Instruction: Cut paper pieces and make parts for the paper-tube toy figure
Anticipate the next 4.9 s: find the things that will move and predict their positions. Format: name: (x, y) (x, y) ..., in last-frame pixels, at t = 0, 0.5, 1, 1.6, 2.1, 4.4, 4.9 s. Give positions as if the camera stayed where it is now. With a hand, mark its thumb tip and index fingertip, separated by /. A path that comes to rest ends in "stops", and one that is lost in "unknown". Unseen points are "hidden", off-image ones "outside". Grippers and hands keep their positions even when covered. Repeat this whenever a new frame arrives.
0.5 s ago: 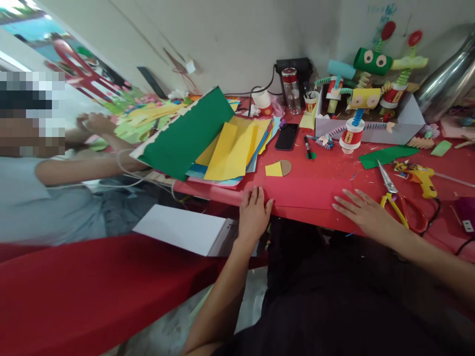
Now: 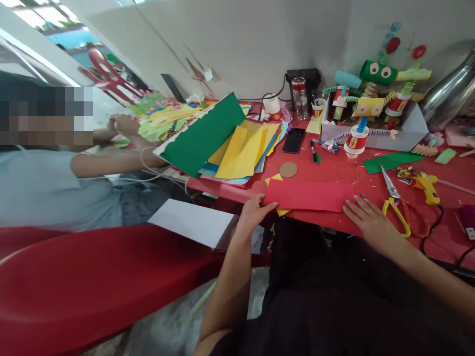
red paper sheet: (308, 195) (310, 194) (313, 195) (330, 160) (333, 196) (320, 219) (281, 198)
small yellow paper strip: (276, 184) (274, 185) (275, 184) (285, 190) (285, 163) stops
left hand: (276, 201)/(270, 196) (268, 202)/(262, 204) (274, 194)/(268, 194) (287, 216)/(297, 215) (279, 195)/(286, 194) (310, 229)/(309, 221) (279, 196)/(261, 180)
right hand: (364, 219)/(342, 208) (333, 223)/(322, 211) (314, 212)/(306, 202) (356, 178)/(349, 170) (343, 215)/(330, 201) (354, 211)/(351, 219) (396, 213)/(397, 200)

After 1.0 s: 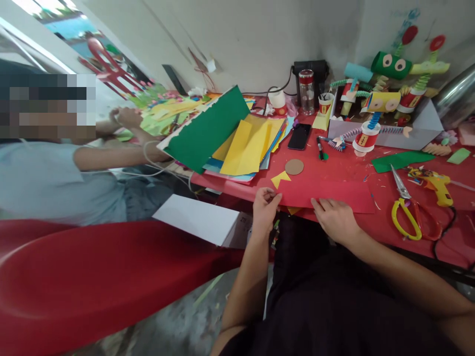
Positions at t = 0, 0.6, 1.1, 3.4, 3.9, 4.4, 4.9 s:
red paper sheet: (321, 195) (342, 159) (345, 197) (330, 220) (289, 197) (239, 158) (264, 158)
small yellow paper strip: (282, 183) (294, 190) (299, 162) stops
scissors with yellow and red handles: (405, 200) (405, 200) (405, 200) (405, 200) (406, 203) (420, 215) (352, 226)
left hand: (281, 193)/(274, 192) (294, 215)/(304, 214) (287, 194)/(293, 193) (319, 229)/(317, 222) (287, 196)/(269, 178) (244, 162)/(227, 161) (261, 163)/(250, 161)
right hand: (321, 212)/(313, 201) (370, 179)/(362, 170) (355, 217)/(343, 203) (366, 213)/(362, 221) (406, 215)/(407, 201) (425, 235)/(429, 213) (380, 250)/(340, 238)

